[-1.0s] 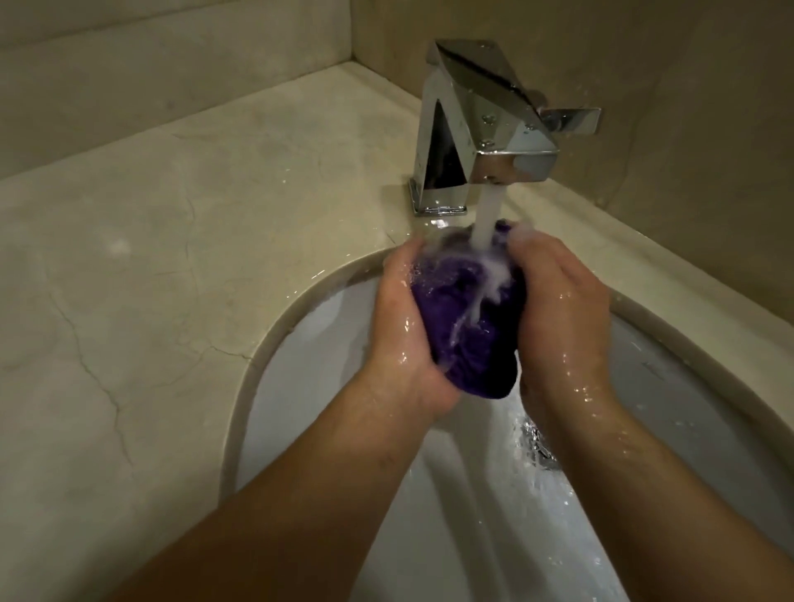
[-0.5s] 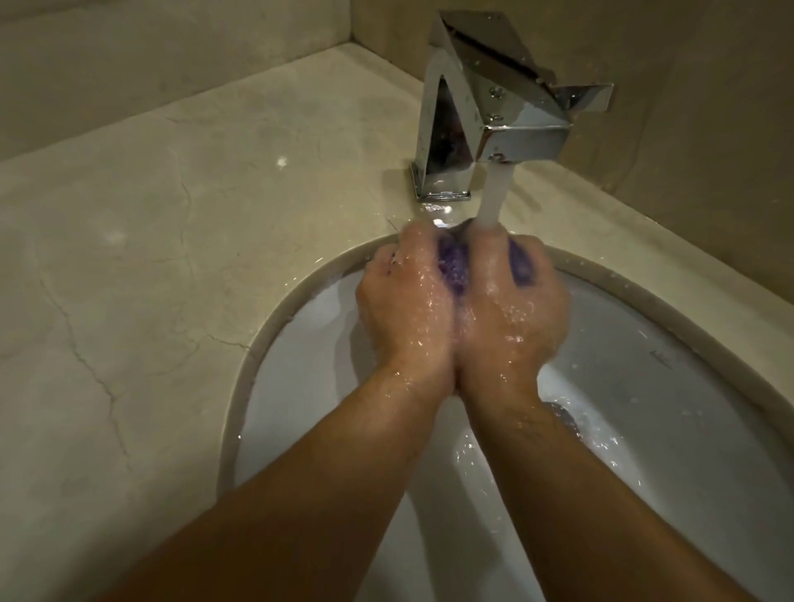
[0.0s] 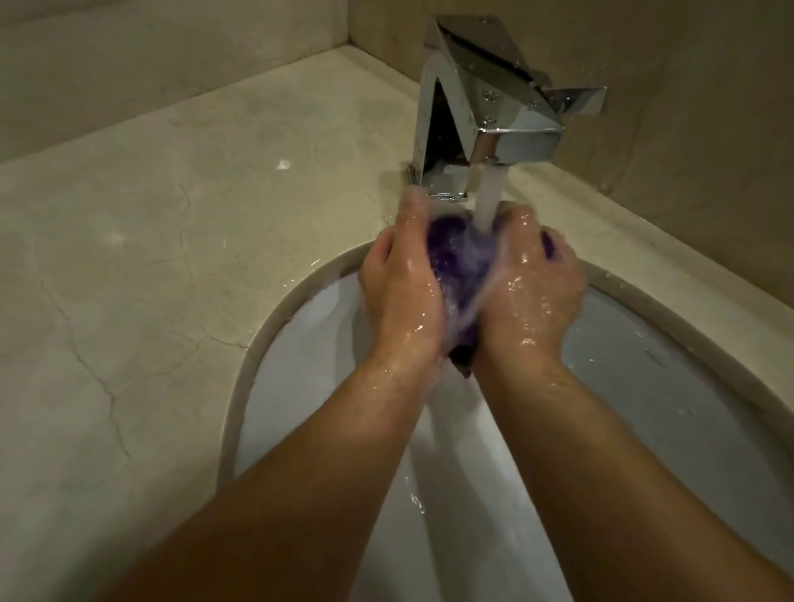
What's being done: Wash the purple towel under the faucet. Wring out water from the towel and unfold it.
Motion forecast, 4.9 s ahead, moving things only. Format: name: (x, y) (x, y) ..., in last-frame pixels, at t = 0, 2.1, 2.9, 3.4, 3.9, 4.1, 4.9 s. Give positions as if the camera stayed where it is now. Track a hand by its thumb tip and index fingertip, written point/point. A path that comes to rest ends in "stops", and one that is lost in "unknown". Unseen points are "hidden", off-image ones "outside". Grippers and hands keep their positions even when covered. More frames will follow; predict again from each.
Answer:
purple towel: (460, 279) (460, 253) (472, 313) (479, 306) (481, 278) (506, 271) hidden
chrome faucet handle: (576, 101) (576, 101) (576, 101) (567, 104) (538, 97) stops
left hand: (427, 196)/(452, 221) (450, 224)/(479, 241) (453, 229)/(481, 235) (453, 228)/(499, 245) (445, 230)/(476, 240) (488, 233)/(515, 254) unknown

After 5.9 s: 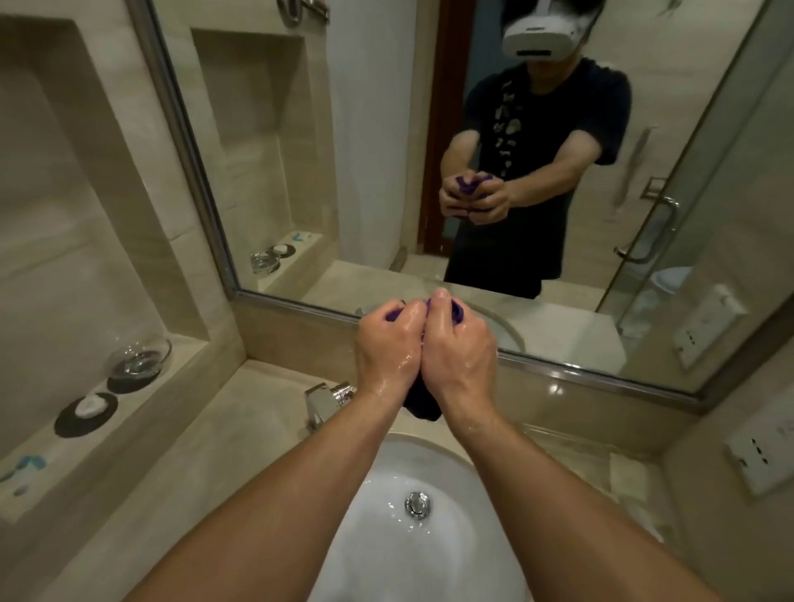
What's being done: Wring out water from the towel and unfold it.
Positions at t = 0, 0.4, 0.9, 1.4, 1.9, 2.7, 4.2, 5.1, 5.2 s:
purple towel: (422, 372) (404, 380) (416, 332) (415, 322) (457, 331) (430, 330) (439, 350) (434, 324) (440, 320)
left hand: (420, 306)/(425, 331) (418, 309)/(427, 323) (385, 300)/(444, 330) (402, 235)/(437, 274) (488, 298)/(460, 309) (410, 263)/(438, 273) (463, 306)/(438, 321) (424, 257)/(440, 279) (420, 242)/(442, 264)
right hand: (445, 288)/(421, 325) (411, 291)/(402, 323) (461, 268)/(432, 302) (427, 248)/(413, 279) (476, 301)/(436, 311) (449, 289)/(449, 293) (448, 332)/(410, 346) (477, 300)/(445, 303) (484, 294)/(453, 298)

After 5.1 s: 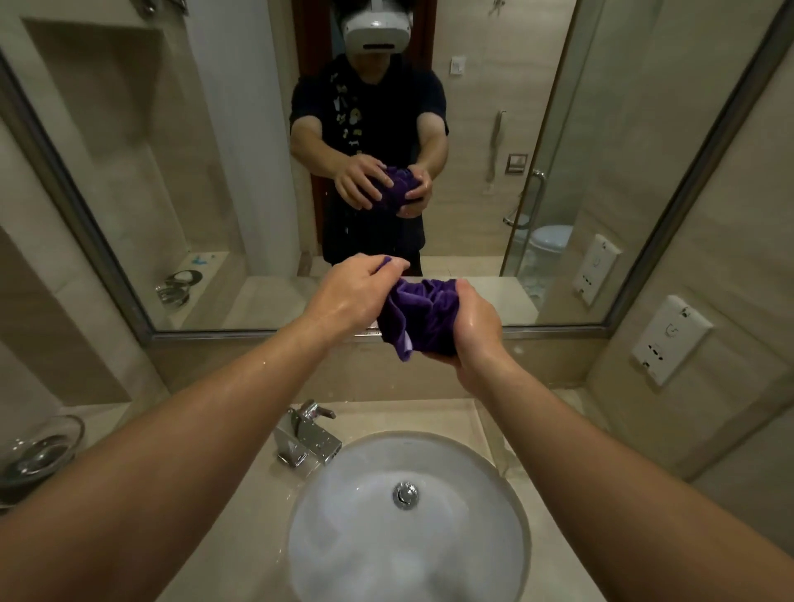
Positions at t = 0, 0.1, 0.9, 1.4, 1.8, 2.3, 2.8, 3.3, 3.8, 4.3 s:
purple towel: (419, 317) (428, 311) (530, 307) (708, 322) outside outside outside (790, 354) outside outside
left hand: (400, 255)/(414, 273) (396, 241)/(417, 258) (615, 143)/(588, 183) outside/(695, 84) (688, 247)/(675, 223) (645, 159)/(663, 123) outside (775, 300)/(778, 246) (671, 249)/(729, 252) outside/(789, 255)
right hand: (452, 285)/(423, 294) (461, 278)/(434, 288) (554, 232)/(542, 226) outside outside outside outside outside outside outside

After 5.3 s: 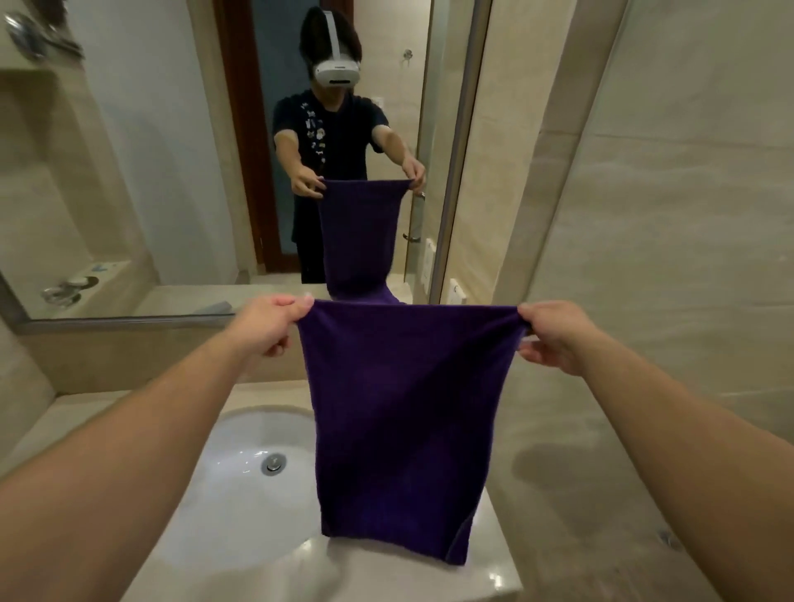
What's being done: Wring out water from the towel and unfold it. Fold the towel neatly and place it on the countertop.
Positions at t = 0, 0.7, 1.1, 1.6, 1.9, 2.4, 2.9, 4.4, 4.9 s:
purple towel: (403, 422) (433, 313) (417, 532) outside outside (402, 556) (398, 529) (399, 528) (396, 521)
left hand: (312, 295)/(319, 313) (293, 129)/(304, 148) (267, 395)/(276, 410) (272, 601)/outside (290, 575)/(290, 597) (311, 477)/(323, 484) (319, 450)/(330, 456) (334, 467)/(341, 463) (329, 454)/(337, 449)
right hand: (520, 310)/(511, 319) (656, 163)/(644, 188) (621, 388)/(609, 414) (579, 595)/outside (558, 596)/outside (508, 484)/(501, 497) (482, 455)/(476, 464) (469, 454)/(464, 464) (460, 457)/(454, 464)

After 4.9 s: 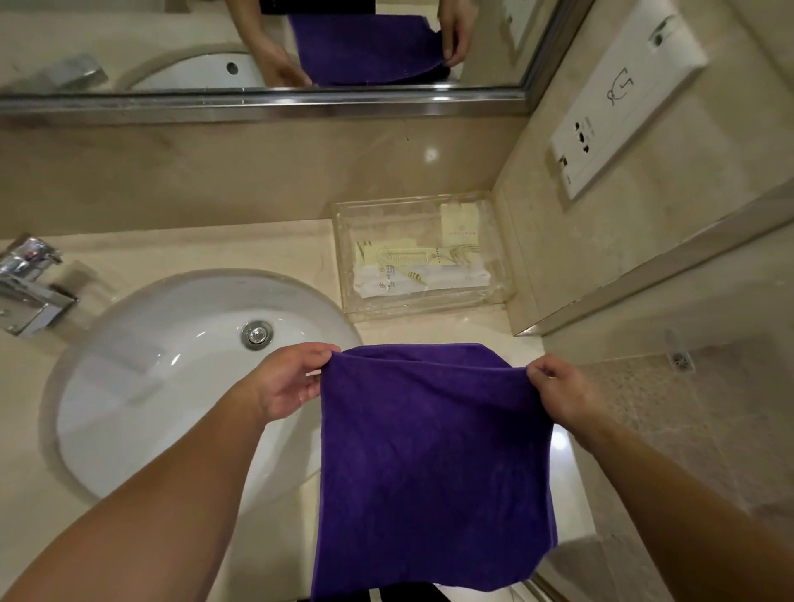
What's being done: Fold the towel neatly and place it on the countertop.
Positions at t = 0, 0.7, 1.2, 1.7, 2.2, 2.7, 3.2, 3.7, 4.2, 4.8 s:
purple towel: (434, 467) (434, 476) (433, 468) (433, 466) (433, 475) (433, 471) (435, 466) (437, 465) (437, 479) (444, 521)
left hand: (328, 360)/(340, 354) (334, 361)/(350, 359) (326, 354)/(340, 355) (318, 355)/(330, 349) (320, 356)/(333, 356) (317, 357)/(332, 360) (314, 359)/(328, 361) (329, 361)/(332, 363) (303, 369)/(303, 369) (206, 388)/(204, 394)
right hand: (533, 369)/(523, 379) (518, 392)/(502, 392) (532, 355)/(516, 358) (538, 352)/(530, 347) (524, 384)/(520, 362) (526, 373)/(520, 377) (526, 348)/(524, 344) (538, 335)/(528, 333) (549, 332)/(535, 322) (657, 372)/(663, 398)

